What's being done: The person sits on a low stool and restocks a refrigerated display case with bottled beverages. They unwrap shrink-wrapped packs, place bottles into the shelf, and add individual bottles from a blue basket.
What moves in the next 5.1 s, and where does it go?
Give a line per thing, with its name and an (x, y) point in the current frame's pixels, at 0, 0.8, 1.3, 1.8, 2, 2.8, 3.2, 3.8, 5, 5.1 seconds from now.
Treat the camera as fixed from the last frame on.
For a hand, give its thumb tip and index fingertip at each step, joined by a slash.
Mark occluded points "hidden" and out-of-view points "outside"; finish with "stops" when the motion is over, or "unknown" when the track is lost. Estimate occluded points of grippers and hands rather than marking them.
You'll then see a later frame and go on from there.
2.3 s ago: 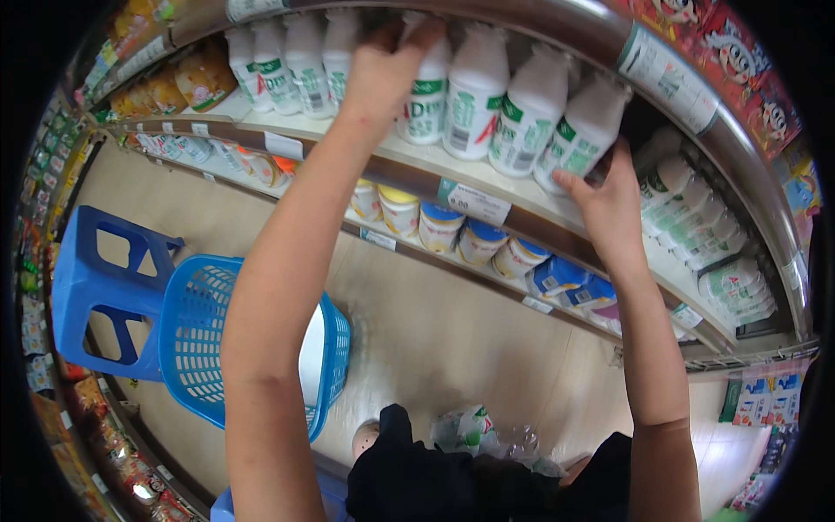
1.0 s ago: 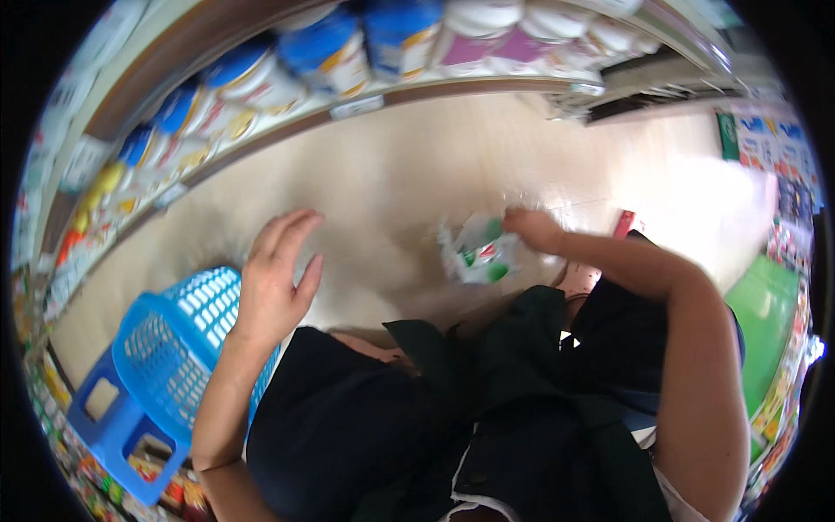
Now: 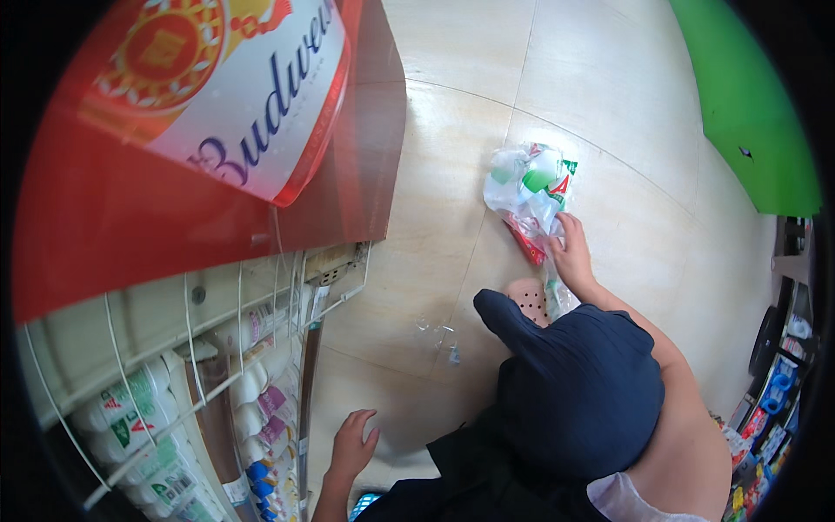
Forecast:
crumpled printed plastic wrap: (530, 185) (528, 132) stops
white drink bottle with pale label: hidden hidden hidden (274, 371) (278, 360) (326, 433) (355, 486) outside hidden hidden
left hand: (377, 431)/(372, 413) (353, 427)/(345, 411) (343, 447)/(332, 440) (368, 458)/(357, 451) (376, 459)/(364, 451) (362, 464)/(312, 464) (393, 498)/(337, 468) outside (386, 513)/(382, 510) (385, 513)/(382, 511)
right hand: (544, 239)/(554, 222) (563, 191)/(559, 160) (327, 385)/(270, 374) (242, 366)/(221, 336) (243, 357)/(227, 320) (339, 438)/(315, 433) (351, 509)/(323, 459) (388, 489)/(357, 484) (365, 485)/(345, 490) (371, 501)/(352, 505)

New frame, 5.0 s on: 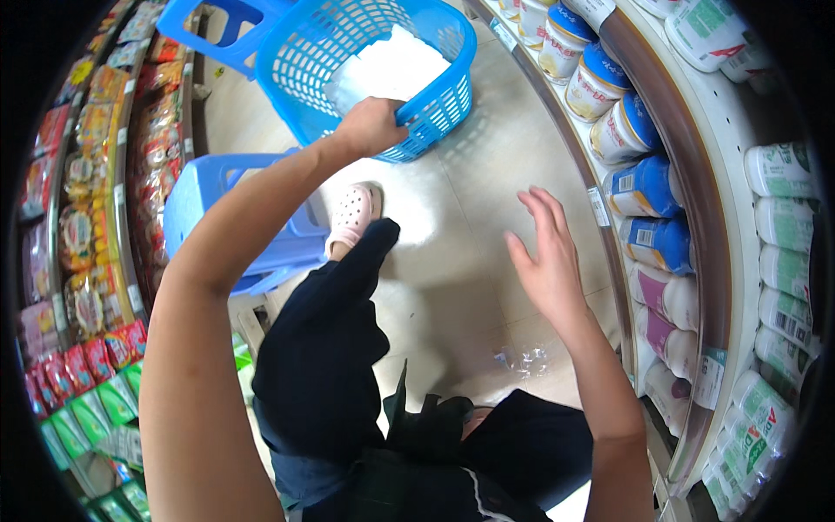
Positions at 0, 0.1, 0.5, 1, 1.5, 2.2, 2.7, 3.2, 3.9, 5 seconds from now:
white bottle with purple label: (668, 342) (668, 342) (668, 342) (668, 342) (670, 342) (651, 368) (568, 363) (378, 108) hidden hidden
left hand: (402, 131)/(404, 121) (401, 128)/(402, 118) (391, 126)/(393, 117) (374, 135)/(384, 121) (516, 313)/(572, 316) (550, 348)/(602, 352) (514, 344)/(594, 314) (373, 162)/(390, 90) (377, 90)/(383, 76) (419, 92)/(437, 55)
right hand: (511, 240)/(524, 199) (489, 233)/(501, 189) (505, 259)/(516, 226) (588, 329)/(605, 324) (658, 323)/(695, 357) (629, 336)/(668, 370) (524, 345)/(597, 351) (410, 269)/(464, 217) (630, 353)/(649, 389) (679, 380)/(682, 389)

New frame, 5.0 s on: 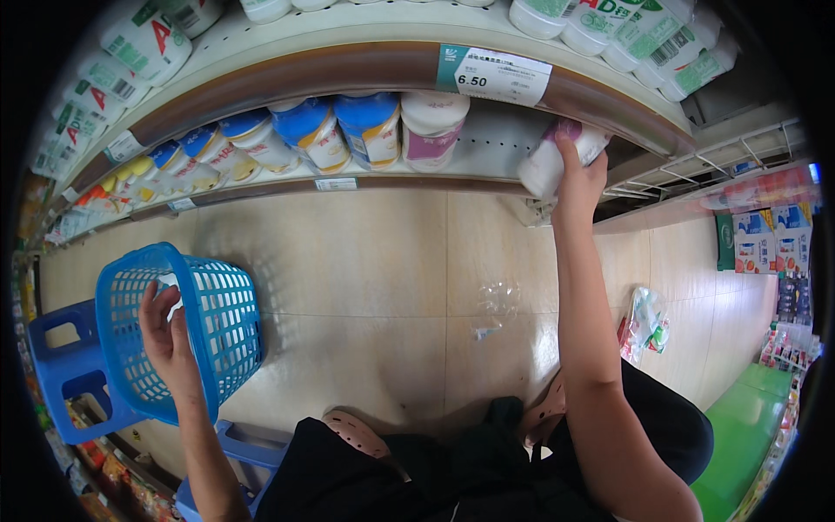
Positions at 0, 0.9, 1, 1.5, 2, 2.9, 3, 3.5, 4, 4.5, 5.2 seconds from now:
white bottle with purple label: (561, 159) (261, 347) (206, 343) (173, 340) (175, 343) (175, 343) (175, 343) (175, 343) hidden hidden hidden
white bottle with purple label: (432, 129) (432, 129) (432, 129) (432, 129) (429, 125) (523, 162) (527, 186) (333, 308) (142, 325) (196, 331) (189, 339)
left hand: (174, 313)/(153, 283) (300, 358)/(277, 288) (248, 347)/(234, 289) (201, 352)/(185, 331) (210, 346)/(192, 315) (170, 314)/(146, 282) (206, 318)/(178, 277) (357, 358)/(309, 274) (146, 318)/(145, 297) (212, 337)/(183, 324) (201, 311)/(187, 282)
right hand: (560, 134)/(578, 131) (339, 355)/(329, 313) (328, 373)/(309, 330) (416, 259)/(421, 222) (424, 136)/(477, 95) (520, 166)/(539, 152) (525, 195)/(540, 178) (348, 341)/(356, 286) (411, 266)/(404, 238) (473, 209)/(472, 183) (365, 139)/(409, 83)

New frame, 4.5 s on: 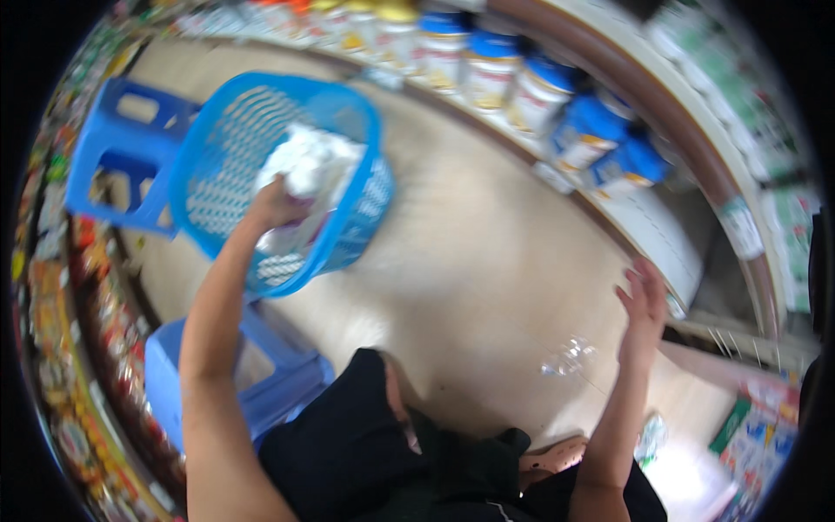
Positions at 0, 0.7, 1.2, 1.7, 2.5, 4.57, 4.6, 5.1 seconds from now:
white bottle with purple label: (292, 196) (301, 204) (313, 215) stops
blue-capped blue and white bottle: (628, 167) (627, 164) (642, 180) (673, 252) (600, 326) (282, 191) stops
left hand: (307, 212)/(282, 180) (378, 187)/(392, 150) (435, 244)/(460, 217) (456, 265)/(481, 237) (522, 386)/(557, 277) (307, 180)/(296, 130) (313, 177)/(303, 129) (417, 206)/(432, 165)
right hand: (635, 278)/(640, 258) (601, 167)/(648, 153) (622, 177)/(656, 181) (669, 258)/(678, 255) (619, 363)/(609, 306) (586, 192)/(623, 173) (583, 181)/(623, 162) (565, 141)/(610, 119)

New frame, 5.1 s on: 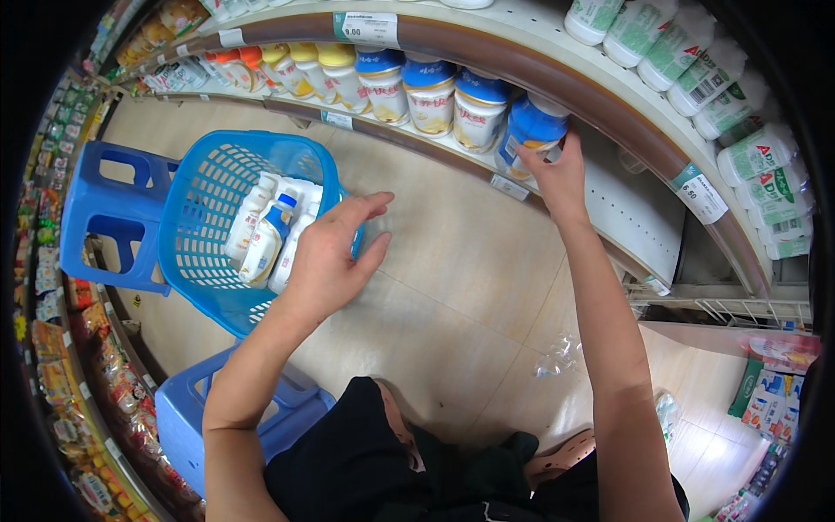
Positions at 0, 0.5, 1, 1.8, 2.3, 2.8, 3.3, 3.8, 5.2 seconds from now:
blue-capped blue and white bottle: (531, 136) (548, 149) (577, 205) (508, 294) (430, 305) (238, 213) (294, 247) (290, 256) (290, 256)
blue-capped blue and white bottle: (479, 112) (479, 112) (479, 112) (479, 112) (479, 112) (479, 112) (479, 112) (479, 112) (550, 172)
left hand: (379, 238)/(386, 199) (390, 259)/(399, 221) (421, 281)/(436, 244) (489, 348)/(485, 257) (447, 310)/(445, 254) (256, 206)/(241, 195) (303, 262)/(281, 235) (380, 187)/(382, 147) (509, 226)/(484, 130)
right hand: (516, 149)/(557, 118) (522, 169)/(566, 146) (542, 224)/(579, 196) (500, 320)/(529, 279) (487, 358)/(485, 317) (480, 358)/(474, 329) (464, 357)/(458, 331) (491, 227)/(508, 194) (505, 205)/(548, 160)

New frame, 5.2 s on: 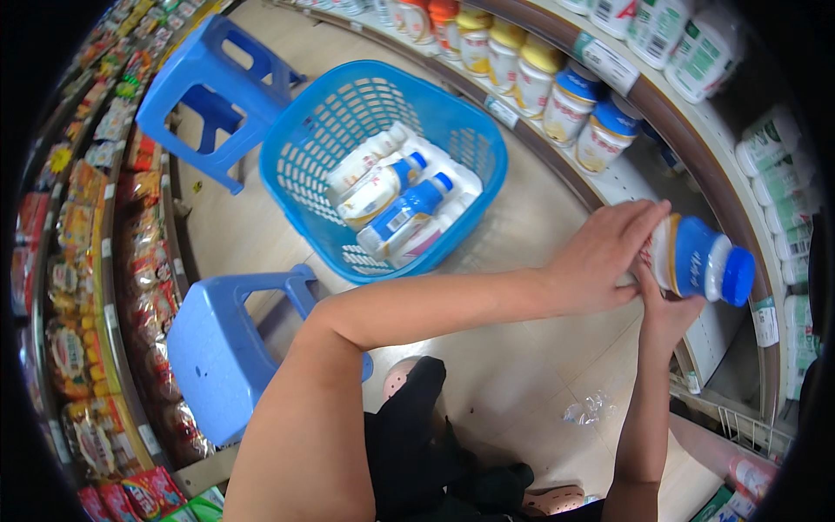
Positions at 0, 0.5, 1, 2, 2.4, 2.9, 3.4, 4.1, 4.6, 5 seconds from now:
blue-capped blue and white bottle: (689, 257) (570, 187) (380, 176) (379, 193) stops
blue-capped blue and white bottle: (605, 136) (605, 136) (605, 136) (613, 130) (593, 145) (570, 130) (417, 94) (370, 153) (363, 155) (357, 157)
blue-capped blue and white bottle: (569, 106) (569, 106) (569, 106) (569, 106) (569, 106) (569, 106) (569, 106) (569, 106) (569, 106) (586, 101)
left hand: (633, 282)/(661, 201) (548, 261)/(535, 149) (389, 195)/(366, 154) (602, 160)/(585, 118) (608, 170)/(581, 114) (562, 147)/(544, 102) (427, 105)/(389, 67) (390, 154)/(372, 128) (414, 118)/(407, 97) (594, 99)/(579, 63)
right hand: (635, 263)/(677, 242) (563, 318)/(591, 267) (562, 340)/(576, 306) (588, 141)/(620, 129) (579, 161)/(617, 131) (545, 177)/(597, 128) (440, 250)/(447, 188) (458, 307)/(446, 273) (495, 245)/(498, 209) (583, 117)/(606, 100)

